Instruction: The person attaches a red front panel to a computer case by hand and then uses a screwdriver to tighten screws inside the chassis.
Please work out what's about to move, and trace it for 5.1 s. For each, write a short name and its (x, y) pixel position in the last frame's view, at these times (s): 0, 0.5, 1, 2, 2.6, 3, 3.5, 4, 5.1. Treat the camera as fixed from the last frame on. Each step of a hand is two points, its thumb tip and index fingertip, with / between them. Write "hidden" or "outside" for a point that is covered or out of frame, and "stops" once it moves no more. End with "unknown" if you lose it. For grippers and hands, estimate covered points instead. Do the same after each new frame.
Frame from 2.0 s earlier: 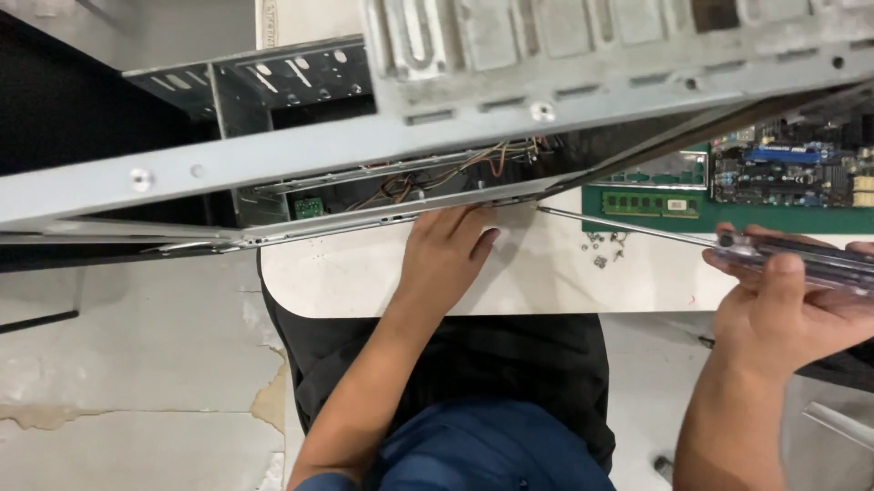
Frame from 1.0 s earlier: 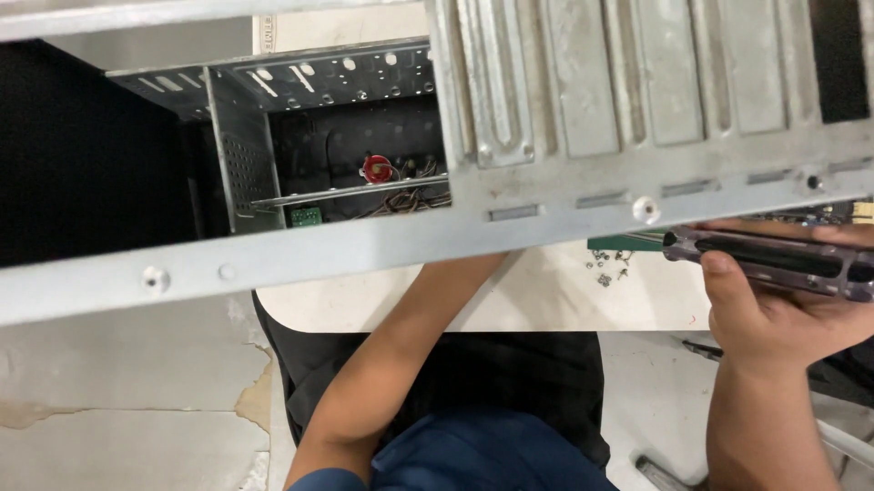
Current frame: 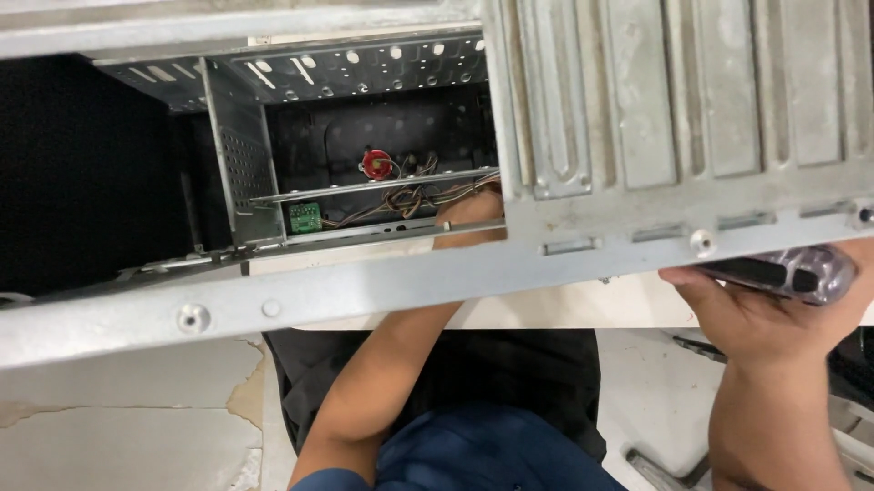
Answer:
screwdriver with clear dark handle: (744, 269) (638, 235) (650, 218) (650, 230) (655, 228) (691, 216) (666, 219) (652, 228) (661, 237)
left hand: (525, 222)/(508, 190) (543, 222)/(519, 175) (543, 206)/(534, 196) (542, 208)/(533, 188) (544, 206)/(532, 189) (543, 202)/(533, 188) (542, 204)/(534, 188) stops
right hand: (663, 273)/(773, 248) (721, 254)/(743, 243) (716, 237)/(668, 204) (652, 272)/(716, 221) (696, 262)/(722, 206) (690, 261)/(704, 225) (614, 244)/(762, 238) (621, 259)/(754, 255) (672, 274)/(719, 216)

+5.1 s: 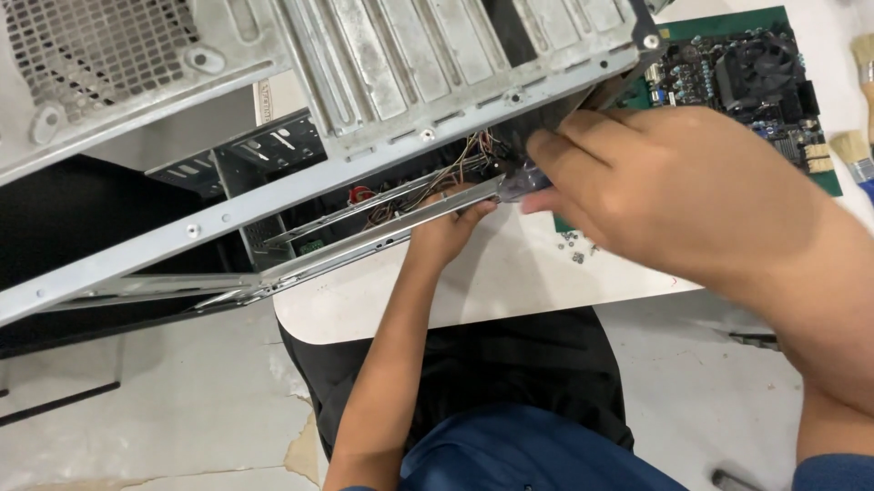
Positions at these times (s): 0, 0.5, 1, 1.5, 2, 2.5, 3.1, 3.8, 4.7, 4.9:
screwdriver with clear dark handle: (519, 183) (511, 192) (505, 193) (520, 176) (506, 191) (523, 188) (513, 192) (573, 215) (802, 286) (794, 283)
left hand: (496, 206)/(488, 193) (492, 203)/(488, 199) (493, 204)/(487, 198) (495, 203)/(487, 194) (495, 202)/(491, 196) (494, 206)/(490, 200) (499, 206)/(485, 196) (504, 222)/(478, 187) (593, 249)/(594, 250) (602, 248)/(605, 250)
right hand: (538, 210)/(553, 156) (579, 193)/(523, 165) (580, 198)/(510, 175) (507, 222)/(553, 155) (579, 187)/(515, 163) (509, 224)/(520, 159) (534, 205)/(520, 168) (584, 250)/(582, 203) (857, 287)/outside (848, 284)/outside

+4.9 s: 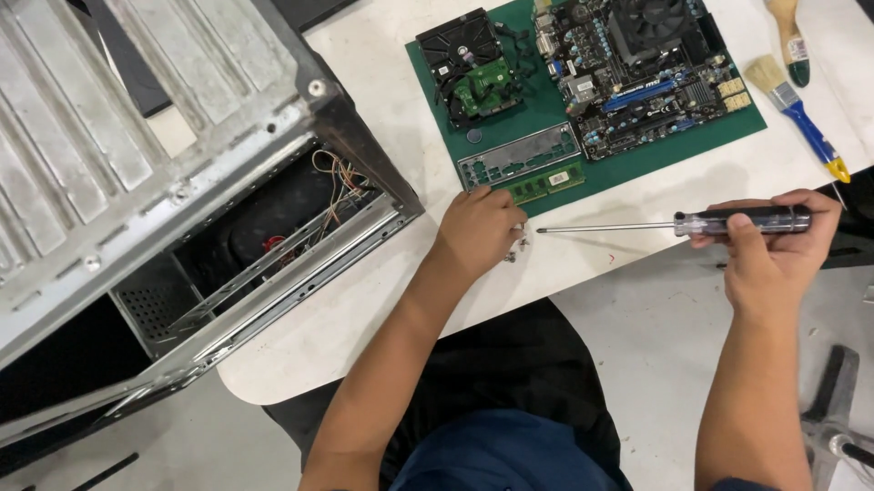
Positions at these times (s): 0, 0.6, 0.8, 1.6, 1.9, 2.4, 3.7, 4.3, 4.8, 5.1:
screwdriver with clear dark handle: (691, 224) (694, 222) (689, 224) (531, 224) (517, 227) (474, 238) (322, 293) (316, 277) (256, 331) (203, 358)
small metal screw: hidden hidden (505, 232) (377, 296) (365, 302) (338, 310) hidden hidden hidden hidden
left hand: (516, 226)/(521, 226) (518, 212)/(525, 217) (501, 233)/(503, 231) (384, 309)/(359, 283) (372, 312)/(350, 292) (347, 318)/(328, 300) (329, 278)/(314, 298) (334, 287)/(313, 302) (329, 300)/(319, 295) (317, 292)/(313, 298)
right hand: (739, 215)/(780, 209) (748, 216)/(779, 214) (749, 217)/(775, 213) (567, 203)/(595, 177) (549, 209)/(580, 179) (510, 220)/(536, 195) (366, 307)/(349, 273) (356, 275)/(324, 236) (327, 321)/(259, 354) (250, 363)/(182, 340)

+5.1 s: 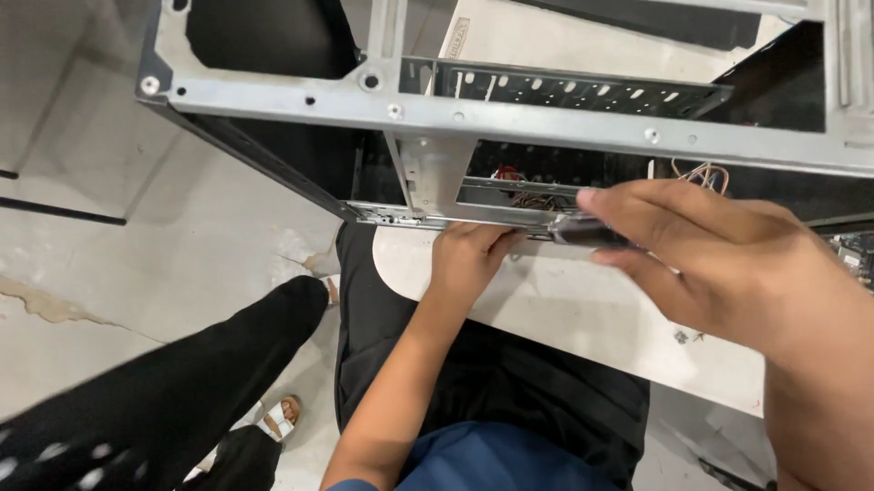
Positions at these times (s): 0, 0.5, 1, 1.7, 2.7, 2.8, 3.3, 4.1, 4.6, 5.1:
screwdriver with clear dark handle: (568, 229) (586, 225) (586, 236) (587, 230) (597, 237) (588, 233) (598, 236) (583, 237) (596, 239) (592, 239)
left hand: (519, 235)/(511, 237) (525, 240)/(505, 240) (524, 233)/(518, 236) (520, 231)/(488, 241) (529, 235)/(522, 230) (528, 237)/(523, 231) (524, 237)/(520, 229) (522, 237)/(514, 245) (529, 239)/(485, 256) (529, 238)/(488, 257)
right hand: (594, 263)/(593, 204) (571, 256)/(622, 203) (653, 248)/(600, 221) (598, 254)/(612, 200) (579, 277)/(610, 211) (648, 260)/(598, 226) (559, 240)/(670, 258) (609, 252)/(592, 213) (577, 275)/(638, 223) (571, 274)/(641, 230)

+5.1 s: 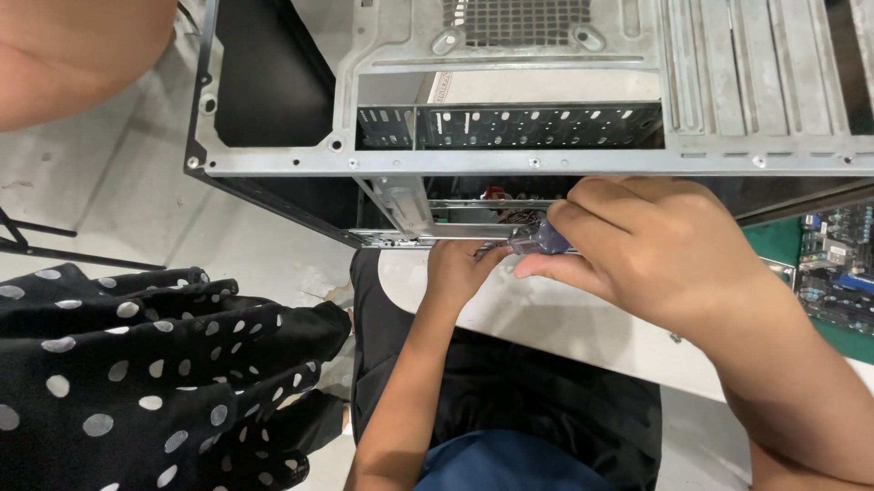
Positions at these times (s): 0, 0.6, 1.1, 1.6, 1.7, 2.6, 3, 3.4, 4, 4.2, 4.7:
left hand: (511, 248)/(475, 269) (511, 248)/(476, 270) (510, 248)/(487, 263) (509, 249)/(474, 269) (505, 247)/(465, 268) (512, 249)/(481, 264) (504, 248)/(502, 246) (509, 249)/(504, 249) (507, 247)/(505, 248) (506, 249)/(503, 246) (504, 247)/(489, 258)
right hand: (517, 271)/(573, 227) (514, 270)/(587, 235) (510, 271)/(588, 240) (506, 266)/(591, 242) (503, 253)/(591, 241) (524, 273)/(538, 220) (549, 272)/(525, 247) (525, 270)/(561, 216) (577, 252)/(520, 239) (542, 249)/(526, 222) (496, 263)/(546, 220)

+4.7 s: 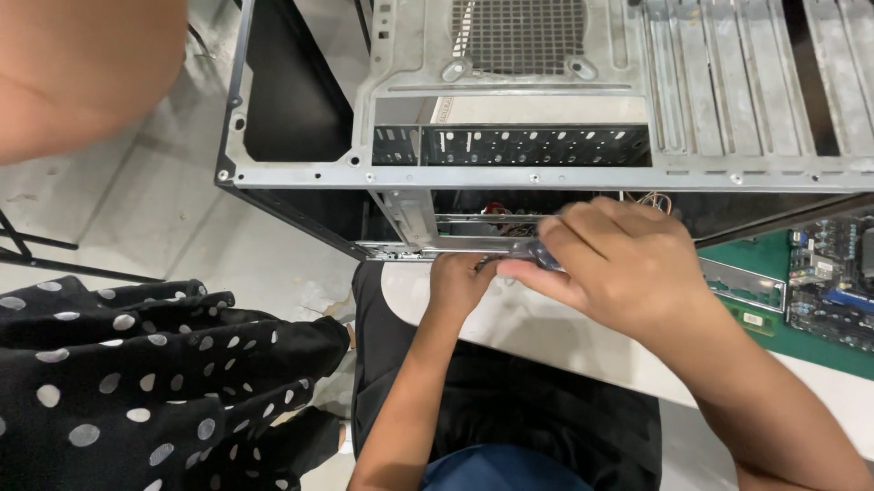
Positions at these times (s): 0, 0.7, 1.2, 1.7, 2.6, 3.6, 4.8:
screwdriver with clear dark handle: (534, 254) (535, 245) (521, 255) (531, 250) (539, 247) (534, 255) outside
left hand: (504, 261)/(489, 271) (509, 264)/(496, 268) (506, 263)/(505, 264) (513, 261)/(469, 283) (509, 266)/(503, 262) (509, 265)/(501, 264) (550, 284)/(541, 269)
right hand: (498, 271)/(544, 231) (505, 260)/(552, 228) (560, 257)/(518, 247) (513, 264)/(541, 229) (514, 234)/(557, 230) (558, 256)/(530, 238) outside

